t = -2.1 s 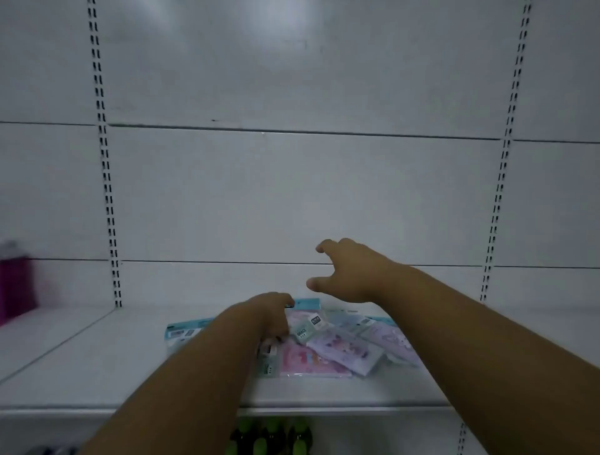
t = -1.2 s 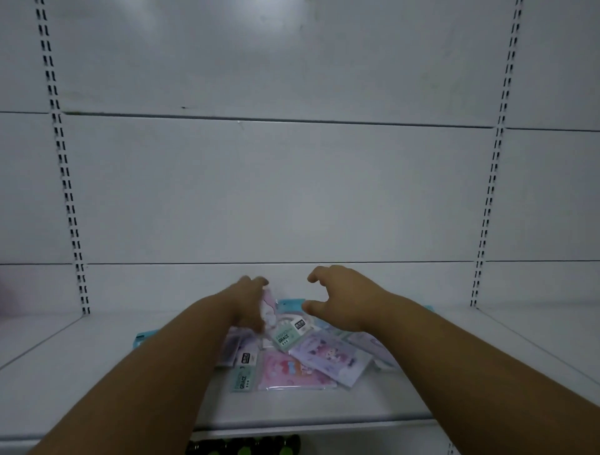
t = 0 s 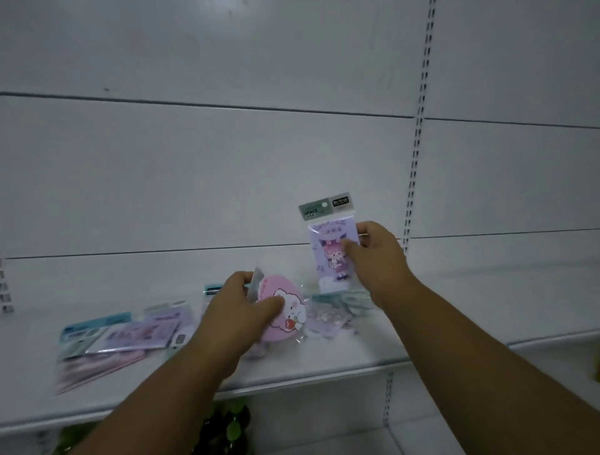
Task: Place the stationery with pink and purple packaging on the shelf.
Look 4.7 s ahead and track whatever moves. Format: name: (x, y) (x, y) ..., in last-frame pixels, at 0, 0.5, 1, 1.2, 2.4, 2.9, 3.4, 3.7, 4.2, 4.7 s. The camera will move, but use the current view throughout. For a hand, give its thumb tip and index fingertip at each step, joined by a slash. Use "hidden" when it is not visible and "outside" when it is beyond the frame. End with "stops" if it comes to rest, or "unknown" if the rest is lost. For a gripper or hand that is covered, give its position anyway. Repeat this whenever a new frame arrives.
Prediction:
pink heart-shaped notepad pack: (280, 308) (471, 290) (490, 305) (488, 308) (483, 299) stops
purple cartoon-girl notepad pack: (333, 246) (512, 235) (553, 248) (549, 251) hidden hidden hidden hidden hidden (563, 291)
purple rabbit notepad pack: (325, 319) (325, 319) (325, 319) (325, 319) (325, 319) (325, 319) (321, 295) (282, 258) (200, 275) (311, 263)
pink heart-shaped notepad pack: hidden hidden hidden hidden hidden hidden (284, 324) (284, 324) (244, 323) (354, 277)
left hand: (282, 295)/(265, 278) (476, 289)/(457, 257) (501, 299)/(479, 276) (498, 295)/(478, 275) (490, 266)/(473, 261) (339, 304)/(309, 301) (320, 300)/(296, 284) (267, 272)/(262, 263) (178, 298)/(178, 282) (294, 279)/(292, 267)
right hand: (345, 239)/(343, 236) (541, 227)/(539, 224) (581, 238)/(579, 238) (571, 238)/(571, 240) (522, 233)/(513, 212) (389, 275)/(381, 249) (357, 263)/(352, 245) (317, 282)/(313, 269) (246, 330)/(260, 306) (365, 278)/(367, 258)

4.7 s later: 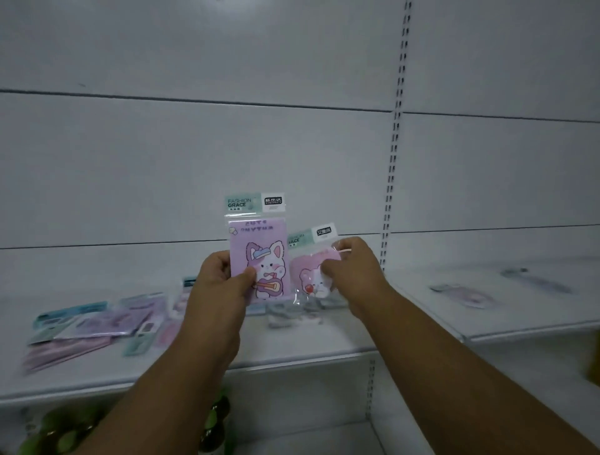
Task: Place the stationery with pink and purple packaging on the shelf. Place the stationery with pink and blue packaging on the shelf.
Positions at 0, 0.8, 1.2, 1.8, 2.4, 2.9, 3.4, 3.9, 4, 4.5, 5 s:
purple rabbit notepad pack: (258, 251) (493, 248) (567, 267) (584, 281) outside hidden hidden hidden hidden hidden hidden
pink heart-shaped notepad pack: (315, 268) (473, 298) (461, 295) stops
pink unicorn notebook pack with teal header: (206, 291) (206, 291) (206, 291) (206, 291) (206, 291) (206, 291) (214, 291) (181, 238) (157, 230) (130, 246) (307, 236)
small blue cartoon notepad pack: (251, 298) (251, 298) (251, 298) (251, 298) (251, 298) (251, 298) (251, 298) (244, 300) (241, 295) (234, 276) (364, 240)
left hand: (251, 269)/(248, 257) (454, 267)/(453, 257) (551, 283)/(546, 277) (551, 286)/(536, 280) (409, 284)/(391, 274) (256, 303)/(237, 296) (220, 301)/(196, 290) (175, 258)/(176, 249) (155, 250)/(148, 239) (132, 265)/(124, 255) (299, 256)/(297, 244)
right hand: (326, 269)/(329, 250) (478, 281)/(503, 283) (549, 245)/(561, 251) (534, 267)/(547, 261) (455, 248)/(443, 222) (312, 247)/(309, 224) (248, 256)/(256, 241) (235, 292)/(250, 287) (233, 304)/(246, 297) (233, 280)/(240, 276) (373, 253)/(372, 245)

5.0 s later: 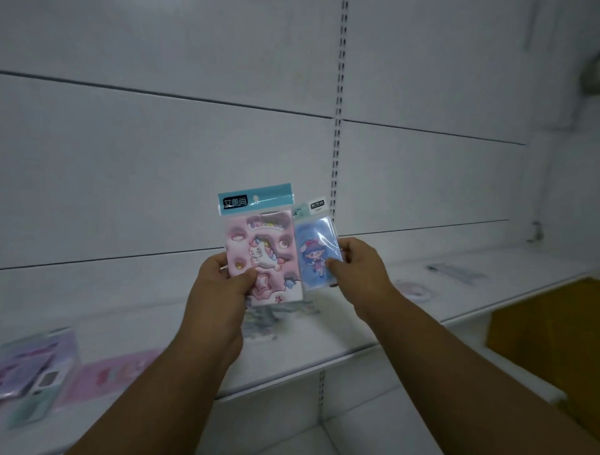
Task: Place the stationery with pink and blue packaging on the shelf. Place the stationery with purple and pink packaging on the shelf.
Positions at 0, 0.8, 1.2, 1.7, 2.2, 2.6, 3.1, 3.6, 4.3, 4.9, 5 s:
pink unicorn notebook pack with teal header: (262, 247) (452, 231) (467, 237) (514, 254) (517, 264) stops
small blue cartoon notepad pack: (317, 247) (473, 266) (470, 274) stops
purple cartoon-girl notepad pack: hidden hidden hidden hidden hidden hidden hidden hidden (4, 376) outside outside
pink cartoon-girl notepad pack: (103, 378) (103, 378) (103, 378) (103, 378) (103, 378) (103, 378) (103, 378) (103, 378) (112, 377) (126, 317) (147, 289)
left hand: (252, 269)/(249, 255) (450, 241)/(440, 239) (463, 249)/(459, 244) (514, 263)/(509, 263) (505, 258)/(491, 259) (472, 264)/(453, 258) (351, 349)/(320, 338) (138, 351)/(119, 342) (6, 403)/(26, 338) (31, 344)/(1, 316) (71, 322)/(47, 298)
right hand: (328, 259)/(327, 251) (482, 264)/(483, 262) (482, 237)/(483, 252) (511, 238)/(519, 238) (505, 239)/(506, 237) (508, 231)/(495, 213) (402, 274)/(379, 238) (183, 282)/(178, 250) (82, 377)/(92, 337) (123, 305)/(128, 299) (151, 275)/(153, 272)

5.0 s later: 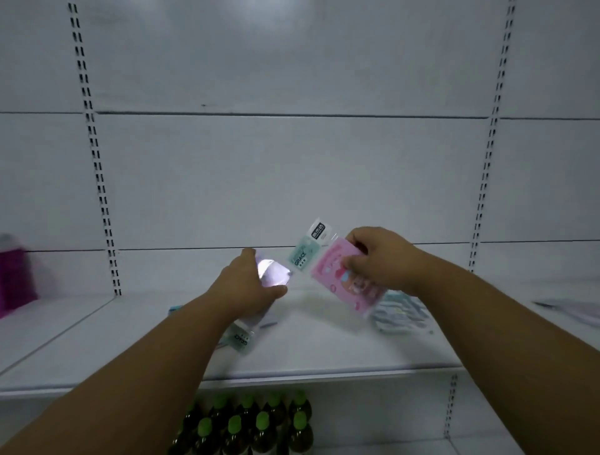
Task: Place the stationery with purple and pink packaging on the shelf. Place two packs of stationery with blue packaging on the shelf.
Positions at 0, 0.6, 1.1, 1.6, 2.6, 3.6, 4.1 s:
purple cartoon-girl notepad pack: (262, 293) (575, 288) outside outside outside outside outside
pink cartoon-girl notepad pack: (342, 270) outside outside outside hidden hidden hidden
left hand: (287, 288)/(269, 270) outside/(589, 247) outside outside outside (428, 307)/(397, 299) (421, 318)/(364, 295)
right hand: (345, 260)/(346, 258) outside outside outside outside (526, 264)/(515, 245) (445, 267)/(437, 251)

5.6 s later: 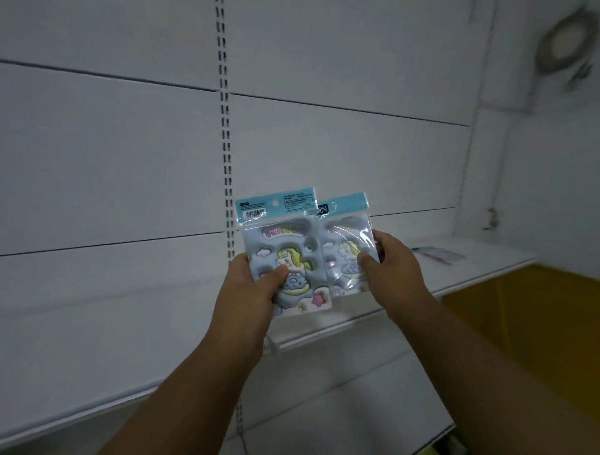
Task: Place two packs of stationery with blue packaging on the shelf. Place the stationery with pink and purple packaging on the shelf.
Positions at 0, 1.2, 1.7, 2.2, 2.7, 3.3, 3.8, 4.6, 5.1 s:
blue mermaid notebook pack: (284, 253) (437, 223) (447, 248) hidden hidden hidden hidden hidden (453, 262)
blue mermaid notebook pack: (347, 246) (457, 256) (466, 266) hidden hidden hidden hidden hidden hidden
pink star-pattern notebook pack with teal header: outside outside outside outside outside outside outside outside (239, 261)
purple pink-haired character notepad pack: outside outside outside outside outside outside outside outside (325, 252)
left hand: (280, 266)/(273, 255) (438, 231)/(438, 225) (451, 249)/(442, 247) (408, 250)/(394, 248) (155, 401)/(119, 393) outside outside outside (240, 267)/(220, 257)
right hand: (363, 250)/(356, 240) (456, 250)/(468, 245) (442, 236)/(452, 236) (422, 218)/(416, 203) (206, 290)/(193, 246) outside outside outside (333, 256)/(334, 238)

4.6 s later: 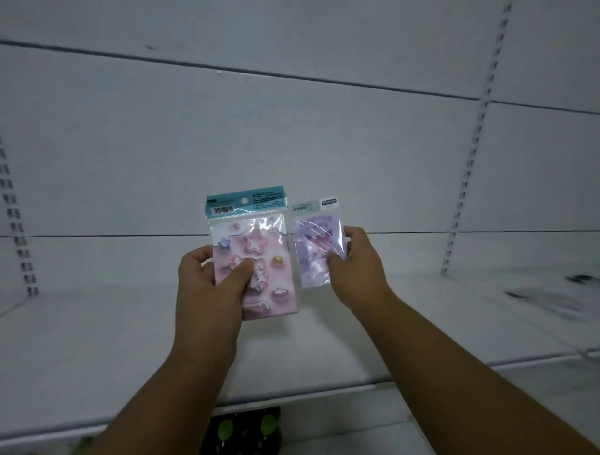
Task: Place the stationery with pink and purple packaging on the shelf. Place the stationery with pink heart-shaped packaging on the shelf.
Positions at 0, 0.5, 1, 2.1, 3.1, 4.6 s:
pink heart-shaped notepad pack: (550, 301) (550, 301) (550, 301) hidden (562, 305) (561, 294)
pink star-pattern notebook pack with teal header: (252, 255) outside outside outside outside outside
purple pink-haired character notepad pack: (319, 244) outside outside outside stops
left hand: (245, 261)/(223, 249) (582, 274)/(559, 262) outside outside (562, 297)/(539, 311) (559, 299)/(541, 289)
right hand: (333, 254)/(331, 236) outside outside outside outside/(599, 253) (583, 296)/(580, 293)

